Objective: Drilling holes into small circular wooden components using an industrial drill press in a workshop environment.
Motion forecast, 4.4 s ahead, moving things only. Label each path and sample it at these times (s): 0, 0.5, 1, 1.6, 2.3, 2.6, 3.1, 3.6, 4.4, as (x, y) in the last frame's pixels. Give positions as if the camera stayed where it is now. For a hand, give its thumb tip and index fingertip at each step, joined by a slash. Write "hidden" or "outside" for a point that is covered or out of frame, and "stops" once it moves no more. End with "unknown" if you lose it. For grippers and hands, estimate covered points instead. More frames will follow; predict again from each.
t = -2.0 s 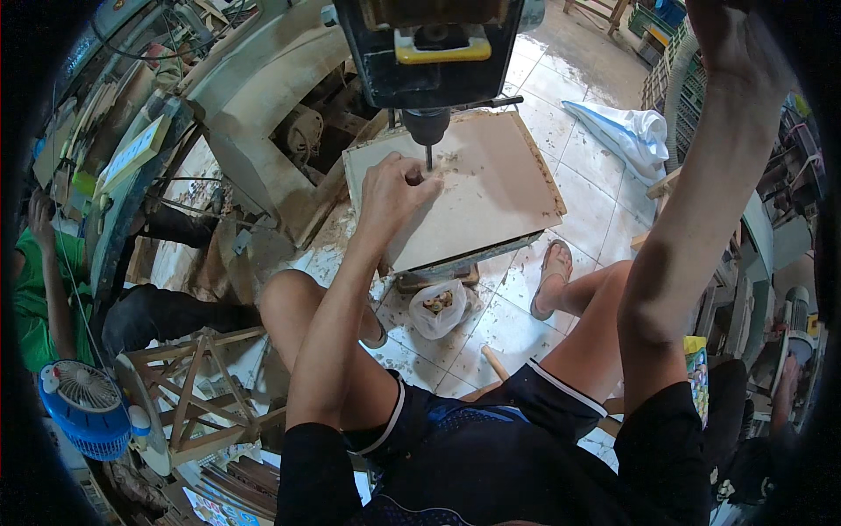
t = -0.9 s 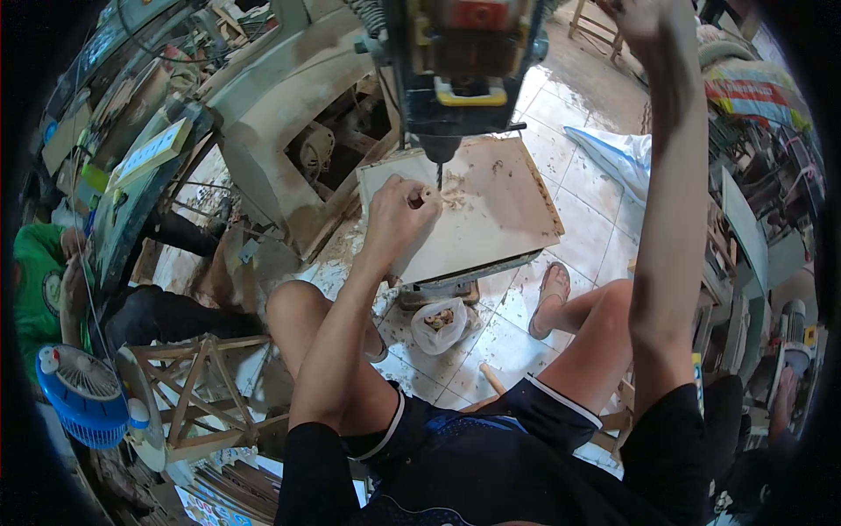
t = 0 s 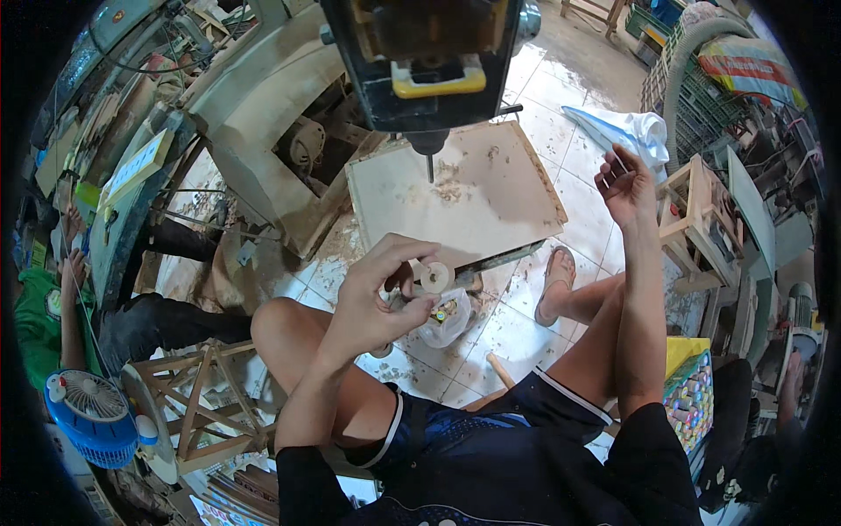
small round wooden piece: (434, 275) (422, 335) hidden hidden hidden hidden hidden hidden hidden
small round wooden piece: hidden hidden hidden hidden hidden hidden (667, 397) (664, 296) (425, 243)
left hand: (432, 301)/(437, 248) (422, 349)/(417, 335) (405, 350)/(392, 342) (410, 352)/(426, 320) (426, 357)/(423, 322) (420, 354)/(422, 321) (410, 350)/(423, 319) (452, 333)/(475, 309) (426, 261)/(417, 227)
right hand: (625, 151)/(614, 145) (629, 152)/(612, 145) (643, 152)/(628, 146) (723, 364)/(719, 366) (691, 423)/(690, 419) (679, 414)/(679, 412) (670, 398)/(679, 392) (663, 305)/(670, 293) (496, 205)/(488, 199)

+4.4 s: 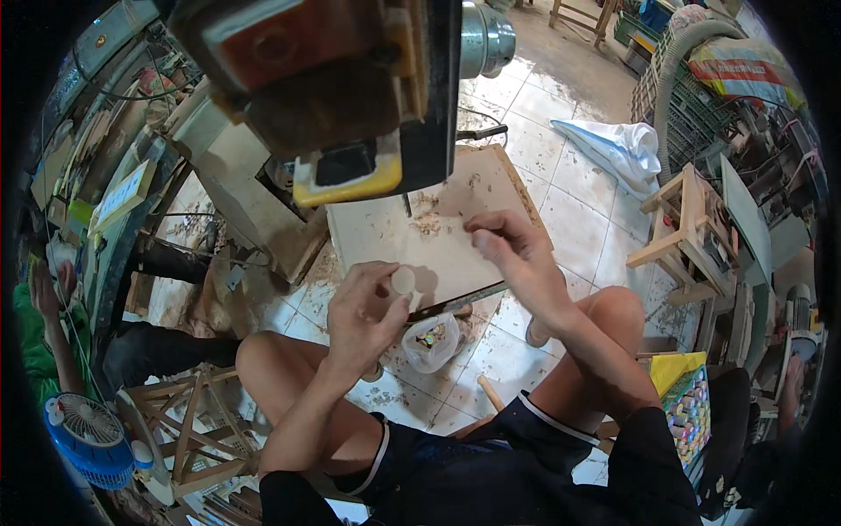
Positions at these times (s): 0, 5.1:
small round wooden piece: (403, 280) (395, 217)
left hand: (405, 298)/(394, 264) (415, 228)/(401, 215)

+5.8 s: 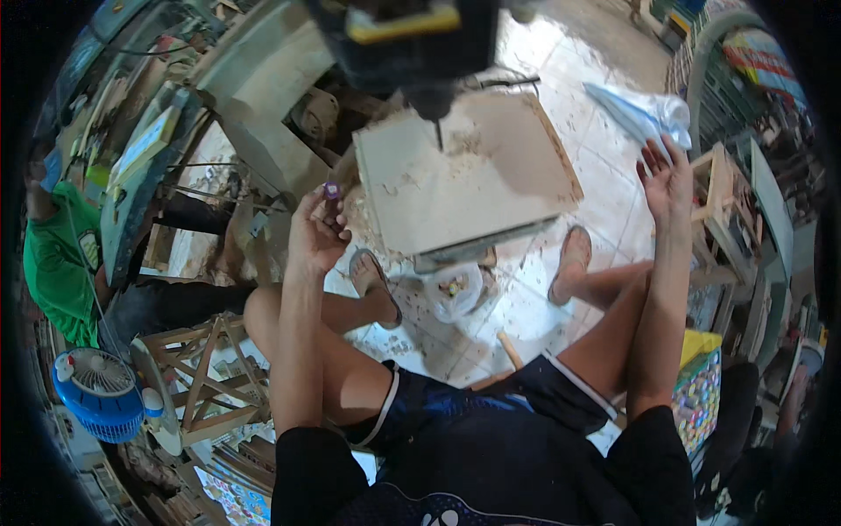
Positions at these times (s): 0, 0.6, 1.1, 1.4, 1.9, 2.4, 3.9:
small round wooden piece: hidden hidden hidden hidden (687, 387) hidden (425, 187)
left hand: (321, 192)/(332, 198) (426, 290)/(414, 288) (413, 308)/(426, 276) (413, 316)/(423, 288) (424, 313)/(430, 290) (442, 321)/(439, 315) (426, 204)/(420, 179)
right hand: (665, 139)/(658, 135) (656, 140)/(644, 132) (708, 208)/(694, 203) (726, 343)/(722, 344) (684, 392)/(692, 387) (707, 374)/(705, 381) (530, 136)/(523, 151)

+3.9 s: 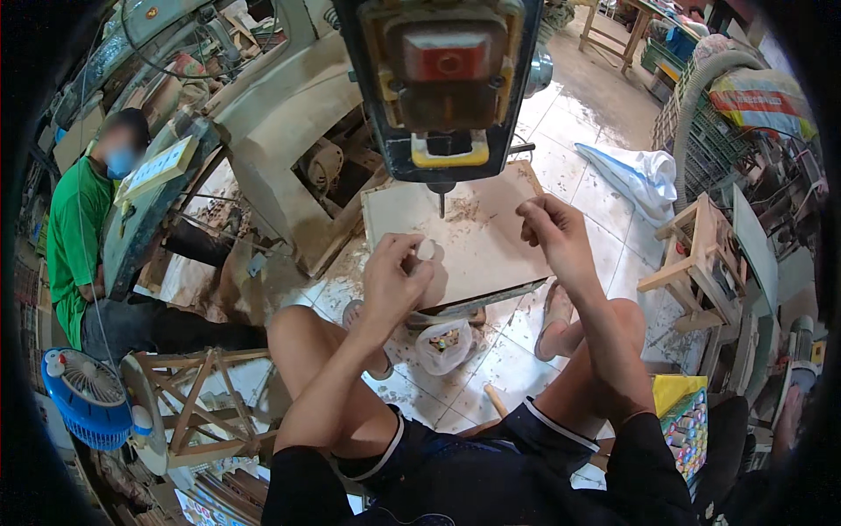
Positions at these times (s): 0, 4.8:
small round wooden piece: (426, 249) (433, 219)
left hand: (426, 265)/(421, 241) (447, 231)/(438, 213)

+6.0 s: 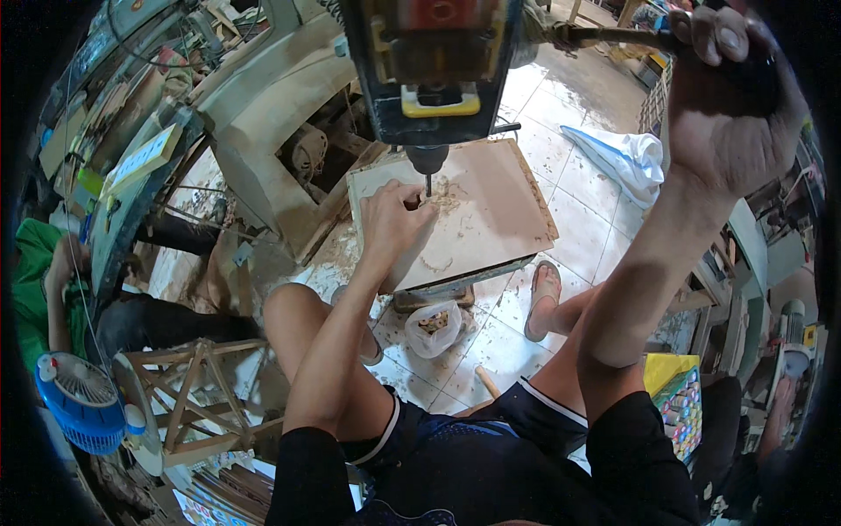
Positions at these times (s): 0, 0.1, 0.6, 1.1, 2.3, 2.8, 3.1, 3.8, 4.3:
small round wooden piece: (417, 200) (419, 199) (423, 198) (421, 197) (370, 260) (439, 328) (356, 293) hidden hidden
left hand: (433, 211)/(425, 195) (434, 211)/(421, 192) (435, 209)/(430, 194) (431, 208)/(422, 195) (382, 275)/(358, 241) (426, 342)/(446, 308) (374, 283)/(378, 267) (309, 242)/(306, 218) (320, 244)/(319, 220)

